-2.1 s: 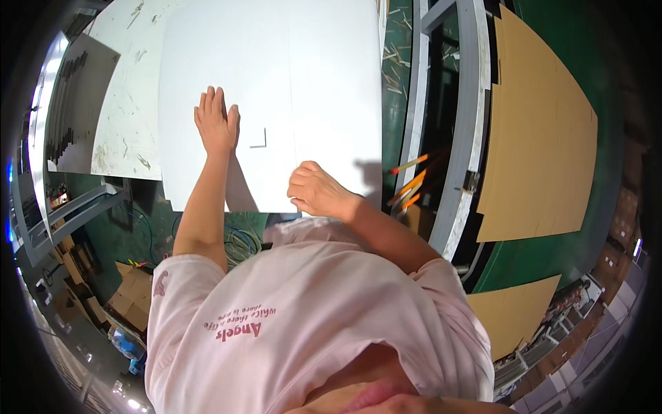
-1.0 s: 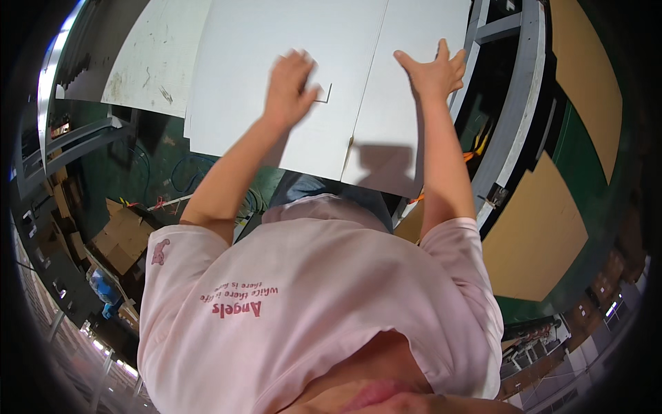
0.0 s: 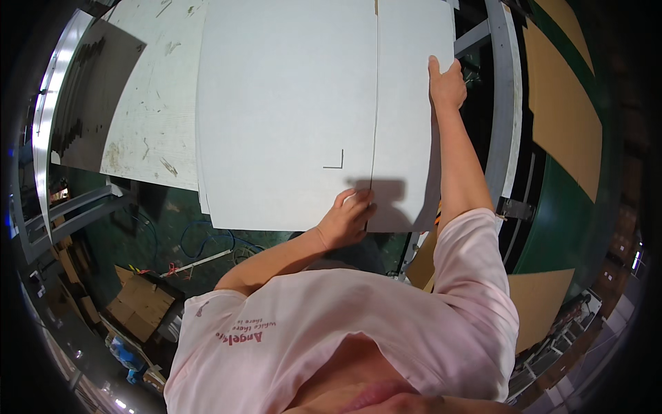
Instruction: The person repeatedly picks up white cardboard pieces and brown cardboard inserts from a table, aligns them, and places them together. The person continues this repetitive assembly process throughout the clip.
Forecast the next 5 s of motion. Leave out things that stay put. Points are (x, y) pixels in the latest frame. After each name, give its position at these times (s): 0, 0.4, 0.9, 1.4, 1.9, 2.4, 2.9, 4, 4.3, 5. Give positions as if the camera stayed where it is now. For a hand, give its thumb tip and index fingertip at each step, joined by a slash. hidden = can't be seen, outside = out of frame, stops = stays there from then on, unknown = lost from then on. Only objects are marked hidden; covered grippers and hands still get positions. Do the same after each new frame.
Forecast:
white and brown cardboard box blank: (326, 114) (321, 124) (327, 125) (364, 98) (357, 103) (357, 103) (357, 103) hidden hidden hidden
white and brown cardboard box blank: (538, 305) (538, 305) (538, 305) (538, 305) (531, 295) (503, 287) (544, 330) outside (269, 262) (393, 231)
left hand: (361, 229)/(374, 207) (364, 226)/(371, 207) (362, 221)/(362, 213) (333, 215)/(348, 198) (308, 192)/(314, 179) (309, 177)/(317, 161) (331, 204)/(350, 192) (363, 220)/(367, 198) (340, 243)/(351, 228) (339, 227)/(347, 211)
right hand: (430, 60)/(455, 62) (379, 143)/(420, 112) (368, 194)/(392, 172) (391, 199)/(415, 177) (478, 335)/(483, 339) (438, 371)/(450, 367) (516, 341)/(514, 345) (399, 229)/(408, 185) (336, 175)/(337, 164) (492, 162)/(495, 151)

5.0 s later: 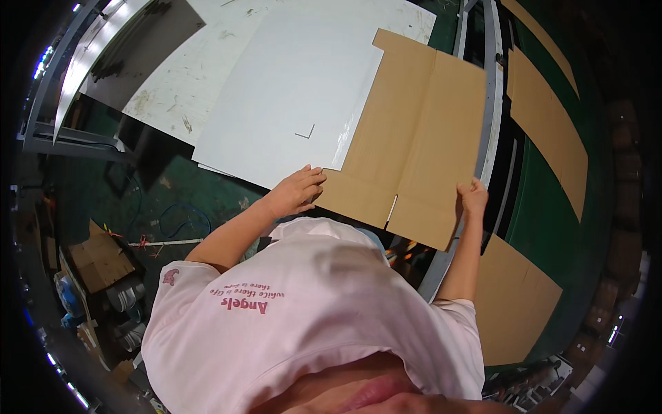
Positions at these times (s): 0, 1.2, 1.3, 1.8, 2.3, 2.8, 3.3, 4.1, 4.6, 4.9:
white and brown cardboard box blank: (341, 109) (326, 126) (327, 127) (330, 134) (319, 128) (325, 109) (329, 104) (324, 85) stops
white and brown cardboard box blank: (517, 300) (517, 300) (517, 300) (517, 300) (517, 300) (517, 300) (517, 300) (509, 297) (486, 260) (494, 227)
left hand: (311, 207)/(321, 190) (232, 52)/(232, 69) (232, 55)/(228, 72) (233, 62)/(224, 78) (310, 192)/(321, 164) (322, 210)/(332, 188) (317, 204)/(327, 184) (297, 192)/(313, 175) (302, 194)/(317, 178) (306, 197)/(320, 180)
right hand: (458, 181)/(462, 174) (398, 123)/(414, 117) (396, 123)/(414, 117) (394, 121)/(416, 118) (398, 120)/(428, 122) (385, 146)/(422, 145) (366, 181)/(406, 168) (445, 334)/(458, 331) (450, 321)/(444, 317) (473, 283)/(475, 278)

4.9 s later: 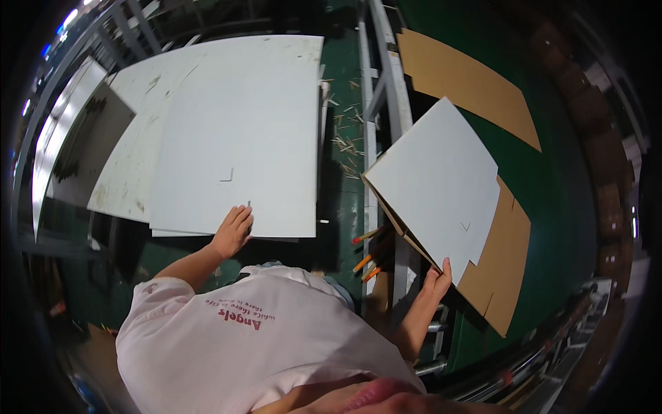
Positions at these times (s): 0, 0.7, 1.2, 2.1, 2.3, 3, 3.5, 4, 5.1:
white and brown cardboard box blank: (450, 202) (253, 155) (253, 156) (246, 159) (248, 161) (258, 171) (259, 177) (251, 159) (255, 144)
white and brown cardboard box blank: hidden hidden hidden hidden hidden hidden (455, 232) (455, 232) (439, 132)
left hand: (248, 237)/(252, 217) (257, 240)/(260, 228) (218, 173)/(207, 154) (218, 177)/(208, 158) (215, 174)/(203, 157) (167, 129)/(166, 145) (185, 133)/(176, 137) (263, 247)/(267, 221) (246, 253)/(255, 229)
right hand: (446, 261)/(447, 255) (260, 219)/(268, 212) (244, 233)/(239, 239) (276, 182)/(279, 169) (286, 174)/(294, 155) (312, 133)/(327, 123) (313, 131)/(330, 124) (318, 170)/(347, 155) (437, 178)/(435, 182)

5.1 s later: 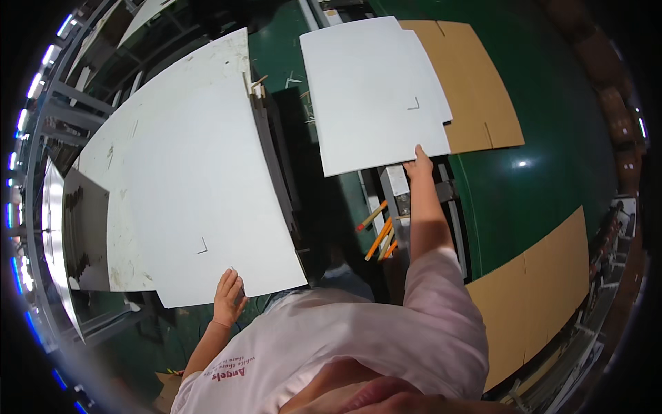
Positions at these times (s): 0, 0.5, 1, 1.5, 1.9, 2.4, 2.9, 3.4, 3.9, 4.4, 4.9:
white and brown cardboard box blank: (403, 93) (287, 104) (220, 203) (214, 222) (206, 227) (205, 212) (233, 208) (238, 207) (219, 218) (210, 195) (210, 195)
white and brown cardboard box blank: hidden hidden hidden hidden hidden hidden hidden (368, 322) (368, 322) (486, 171) (421, 121)
left hand: (244, 300)/(241, 280) (249, 298)/(243, 278) (242, 320)/(239, 313) (257, 298)/(252, 284) (257, 297)/(250, 283) (229, 271)/(211, 252) (134, 206)/(146, 213) (145, 210)/(141, 215) (266, 296)/(256, 276) (254, 297)/(247, 278) (255, 298)/(247, 278)
right hand: (421, 144)/(420, 146) (305, 155)/(320, 137) (221, 285)/(224, 285) (288, 286)/(287, 279) (316, 181)/(320, 169) (255, 208)/(256, 182) (260, 165)/(270, 148) (262, 166)/(279, 147) (289, 183)/(316, 155) (450, 244)/(460, 225) (443, 169)/(449, 168)

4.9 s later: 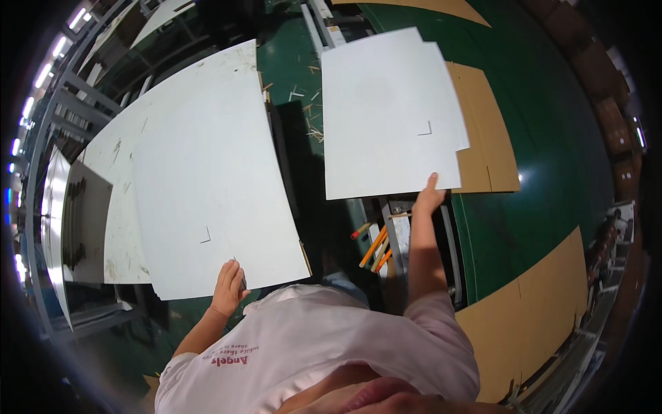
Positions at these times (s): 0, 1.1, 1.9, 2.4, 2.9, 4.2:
white and brown cardboard box blank: (409, 119) (171, 224) (178, 250) (165, 247) (183, 223) (205, 197)
left hand: (248, 292)/(242, 270) (262, 287)/(254, 269) (255, 290)/(251, 282) (257, 291)/(251, 281) (204, 239)/(184, 221) (242, 230)/(247, 205)
right hand: (434, 172)/(440, 172) (237, 260)/(239, 250) (331, 216)/(335, 206) (251, 214)/(251, 205) (265, 182)/(284, 147) (290, 148)/(311, 152)

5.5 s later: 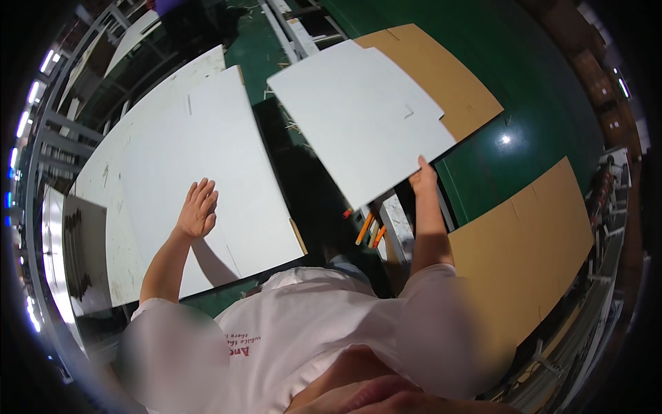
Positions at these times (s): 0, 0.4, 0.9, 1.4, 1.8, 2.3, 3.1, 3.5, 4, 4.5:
white and brown cardboard box blank: (383, 109) (265, 108) (209, 191) (190, 212) (184, 220) (191, 208) (215, 198) (215, 203) (200, 212) (202, 192)
left hand: (213, 214)/(217, 191) (222, 213)/(227, 197) (225, 316)/(227, 306) (251, 284)/(247, 264) (251, 281)/(244, 268) (251, 280)/(242, 259) (137, 215)/(145, 225) (146, 214)/(136, 216) (245, 283)/(235, 261) (237, 285)/(231, 263)
right hand: (419, 155)/(418, 156) (296, 160)/(297, 149) (218, 277)/(218, 279) (283, 218)/(283, 206) (288, 130)/(287, 130) (264, 170)/(273, 142) (249, 159)/(267, 138) (243, 155)/(262, 129) (266, 157)/(282, 130) (435, 227)/(441, 207)

